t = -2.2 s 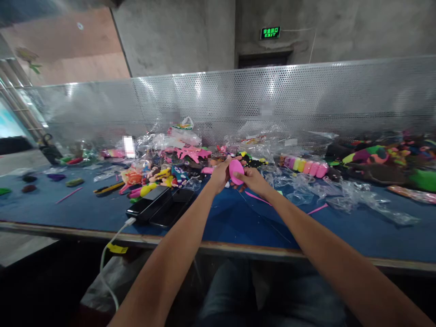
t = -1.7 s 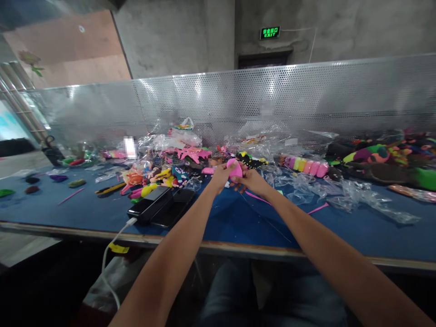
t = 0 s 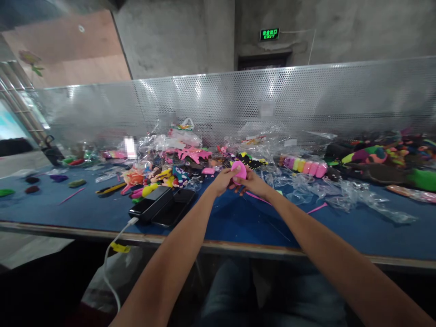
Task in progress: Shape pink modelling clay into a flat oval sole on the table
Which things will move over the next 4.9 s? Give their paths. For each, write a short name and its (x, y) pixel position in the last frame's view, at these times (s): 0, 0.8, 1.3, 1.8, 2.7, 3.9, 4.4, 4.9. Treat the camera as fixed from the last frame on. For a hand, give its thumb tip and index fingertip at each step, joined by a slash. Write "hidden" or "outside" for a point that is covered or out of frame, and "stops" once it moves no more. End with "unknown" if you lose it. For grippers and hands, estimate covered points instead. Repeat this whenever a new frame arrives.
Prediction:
flat oval piece of pink modelling clay: (238, 172) (237, 177) (236, 178) (236, 178) (236, 171) (242, 170) (248, 166) (243, 165)
left hand: (242, 166)/(246, 174) (242, 167)/(249, 171) (240, 163)/(246, 169) (243, 167)/(246, 176) (239, 164)/(242, 174) (248, 172)/(249, 177) (244, 165)/(244, 172) (242, 160)/(245, 156)
right hand: (231, 178)/(229, 180) (232, 180)/(230, 186) (230, 180)/(230, 187) (229, 183)/(230, 187) (230, 180)/(230, 186) (243, 164)/(239, 168) (245, 160)/(237, 157) (248, 156)/(237, 153)

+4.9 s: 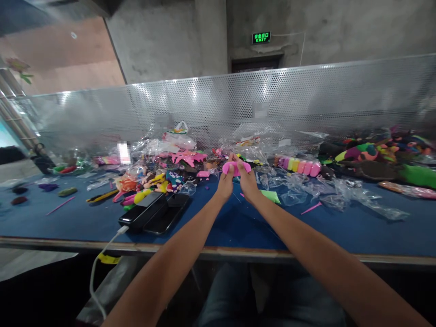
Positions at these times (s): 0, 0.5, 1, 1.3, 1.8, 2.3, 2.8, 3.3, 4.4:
flat oval piece of pink modelling clay: (236, 168) (236, 167) (225, 217) (225, 216) (227, 218) (230, 219) (226, 216) stops
left hand: (234, 164)/(238, 159) (232, 164)/(235, 160) (218, 227)/(215, 213) (225, 234)/(230, 220) (239, 246)/(230, 217) (241, 232)/(234, 207) (211, 202)/(215, 195) (216, 210)/(216, 208) (211, 202)/(211, 201)
right hand: (240, 159)/(230, 156) (243, 159)/(233, 159) (213, 205)/(216, 207) (225, 202)/(213, 199) (237, 215)/(220, 205) (252, 205)/(233, 196) (244, 209)/(234, 208) (223, 207)/(223, 207) (224, 201)/(225, 202)

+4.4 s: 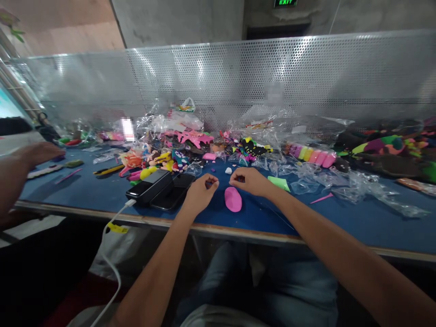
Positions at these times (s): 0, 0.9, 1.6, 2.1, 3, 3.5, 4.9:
left hand: (217, 183)/(218, 182) (215, 185)/(223, 181) (224, 187)/(226, 182) (224, 189)/(226, 185) (226, 188)/(233, 185) (240, 216)/(238, 202) (217, 192)/(229, 187)
right hand: (231, 183)/(232, 184) (233, 185)/(235, 187) (235, 188)/(237, 191) (236, 191)/(235, 193) (242, 199)/(242, 201) (242, 202)/(240, 205) (239, 189)/(241, 192)

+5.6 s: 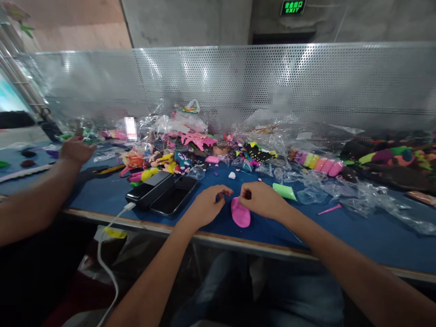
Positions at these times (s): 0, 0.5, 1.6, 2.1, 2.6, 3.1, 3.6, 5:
flat oval piece of pink modelling clay: (240, 212) (240, 212) (245, 211) (246, 206) (237, 208) (235, 210) (232, 209) (247, 218)
left hand: (222, 199)/(234, 194) (224, 198)/(234, 195) (240, 216)/(240, 208) (244, 192)/(240, 203) (236, 209)/(238, 202) (234, 228)/(236, 205) (232, 225)/(233, 204) (257, 224)/(258, 207)
right hand: (243, 199)/(245, 202) (243, 201)/(245, 204) (251, 199)/(253, 202) (246, 175)/(247, 178) (239, 183)/(234, 184) (236, 228)/(231, 202) (235, 231)/(231, 203) (270, 192)/(271, 191)

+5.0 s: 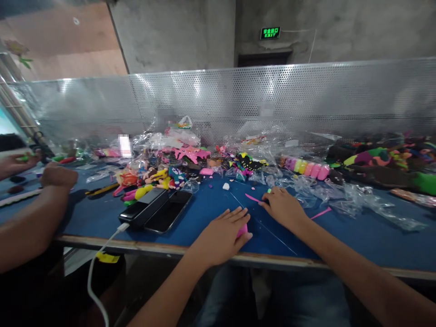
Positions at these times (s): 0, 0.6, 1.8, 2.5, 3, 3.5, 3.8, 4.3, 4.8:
flat oval piece of pink modelling clay: (242, 230) (239, 229) (239, 233) (238, 229) (238, 227) (238, 223) (238, 221) (238, 232) (239, 231)
left hand: (252, 236)/(252, 217) (249, 240)/(247, 215) (241, 244)/(241, 218) (237, 267)/(245, 231) (229, 256)/(242, 232) (242, 253)/(253, 229) (246, 254)/(255, 230) (224, 208)/(225, 195) (224, 210)/(224, 201)
right hand: (263, 201)/(264, 200) (243, 231)/(233, 211) (244, 247)/(237, 215) (255, 243)/(244, 218) (251, 266)/(239, 237) (264, 230)/(254, 212) (259, 230)/(248, 215) (233, 238)/(230, 221) (238, 228)/(236, 220)

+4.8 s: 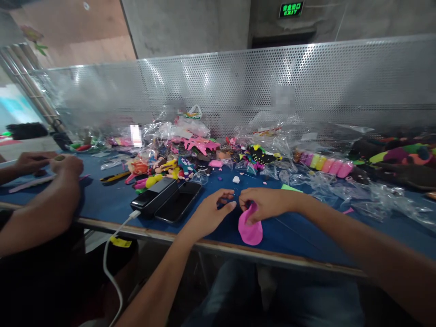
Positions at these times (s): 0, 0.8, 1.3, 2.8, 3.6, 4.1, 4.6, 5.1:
flat oval piece of pink modelling clay: (250, 225) (249, 168) (250, 170) (256, 169) (258, 173) (260, 170) stops
left hand: (235, 203)/(235, 194) (256, 155)/(260, 157) (254, 153)/(259, 156) (261, 160)/(259, 159) (266, 167)/(263, 173) (269, 174)/(263, 175) (267, 171)/(261, 174) (266, 167)/(262, 172)
right hand: (249, 223)/(248, 214) (246, 168)/(242, 172) (252, 160)/(258, 172) (262, 155)/(256, 156) (260, 157)/(251, 158) (265, 153)/(254, 153) (262, 156)/(254, 156) (259, 160)/(252, 161)

